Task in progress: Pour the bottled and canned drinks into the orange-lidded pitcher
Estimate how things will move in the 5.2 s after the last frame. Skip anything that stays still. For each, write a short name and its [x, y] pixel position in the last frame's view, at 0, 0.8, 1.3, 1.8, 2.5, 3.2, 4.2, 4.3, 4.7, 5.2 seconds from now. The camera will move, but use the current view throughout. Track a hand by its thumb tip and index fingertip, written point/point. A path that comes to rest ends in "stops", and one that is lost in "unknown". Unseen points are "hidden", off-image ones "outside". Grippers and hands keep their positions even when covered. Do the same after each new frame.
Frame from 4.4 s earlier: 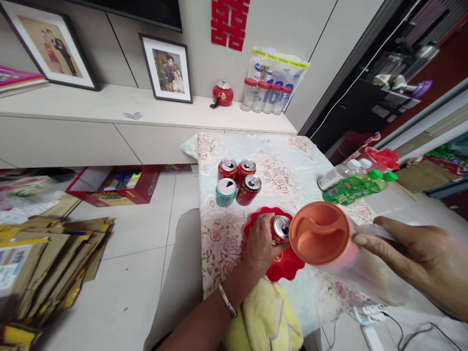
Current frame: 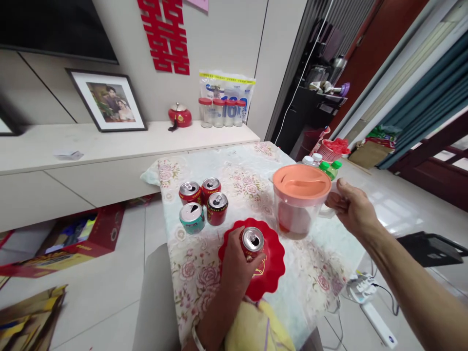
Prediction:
clear pitcher with orange lid: [299, 201] [285, 197] [288, 198] stops
red drink can: [252, 245] [251, 244] [250, 243] [249, 250] [255, 265] [258, 274] [260, 277] [263, 279] [257, 274] [258, 256]
yellow towel: [259, 330] [259, 330] [259, 330] [235, 339] [291, 320] [289, 338] [287, 339] [289, 338] [285, 343] [277, 334]
left hand: [257, 252]/[244, 228] [256, 252]/[242, 229] [260, 252]/[244, 228] [260, 259]/[242, 233] [270, 273]/[250, 243] [270, 281]/[257, 253] [269, 280]/[258, 257] [271, 282]/[258, 257] [266, 277]/[251, 254] [266, 260]/[256, 240]
right hand: [334, 178]/[342, 198] [313, 190]/[306, 193] [302, 283]/[299, 289] [244, 338]/[238, 327] [323, 282]/[319, 280] [280, 269]/[270, 271] [282, 267]/[277, 274] [283, 264]/[278, 271] [281, 283]/[275, 288] [272, 270]/[262, 271]

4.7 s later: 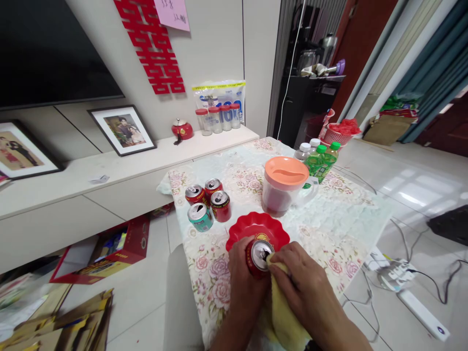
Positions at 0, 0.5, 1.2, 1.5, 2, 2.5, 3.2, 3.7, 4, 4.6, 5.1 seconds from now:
red drink can: [260, 258] [261, 243] [258, 240] [257, 240] [257, 240] [258, 240] [259, 243] [258, 242] [257, 246] stops
yellow towel: [285, 314] [280, 308] [278, 298] [277, 294] [277, 299] [278, 298] [277, 299] [278, 298] [277, 297] [280, 304] [277, 302]
left hand: [269, 261]/[253, 241] [269, 246]/[258, 229] [270, 246]/[255, 226] [268, 247]/[256, 226] [268, 245]/[254, 227] [270, 246]/[254, 227] [268, 251]/[253, 229] [264, 254]/[249, 225] [266, 253]/[253, 228] [258, 258]/[248, 230] [262, 253]/[251, 229]
right hand: [277, 262]/[271, 266] [270, 252]/[262, 254] [273, 238]/[271, 248] [269, 226]/[266, 236] [269, 236]/[268, 247] [271, 237]/[265, 245] [275, 231]/[272, 239] [274, 233]/[269, 234] [273, 235]/[266, 228] [258, 234]/[257, 232] [271, 235]/[266, 229]

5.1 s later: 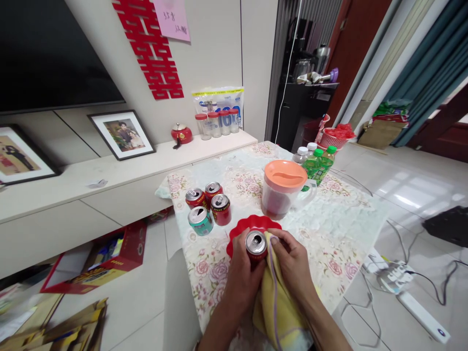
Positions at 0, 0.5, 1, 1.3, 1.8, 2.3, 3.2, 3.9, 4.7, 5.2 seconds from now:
left hand: [263, 256]/[252, 231] [261, 261]/[250, 232] [266, 256]/[251, 231] [259, 261]/[249, 228] [263, 257]/[248, 227] [255, 261]/[247, 228] [258, 258]/[250, 229] [261, 253]/[250, 231] [255, 257]/[248, 231] [258, 258]/[249, 234]
right hand: [271, 237]/[266, 232] [261, 242]/[263, 245] [273, 238]/[265, 233] [266, 246]/[255, 242] [271, 240]/[265, 234] [267, 245]/[256, 237] [270, 241]/[259, 234] [271, 242]/[263, 233] [265, 246]/[255, 239] [268, 240]/[260, 234]

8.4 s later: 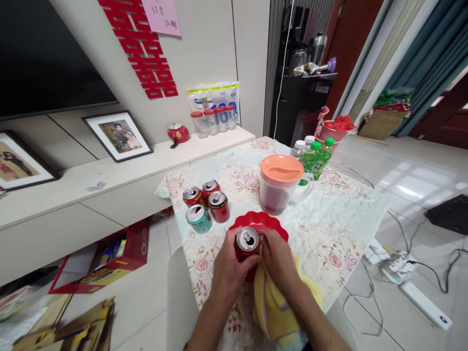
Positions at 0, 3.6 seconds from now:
red drink can: [246, 246] [329, 174]
yellow towel: [279, 305] [278, 275]
left hand: [258, 253]/[245, 231] [222, 205]/[211, 191]

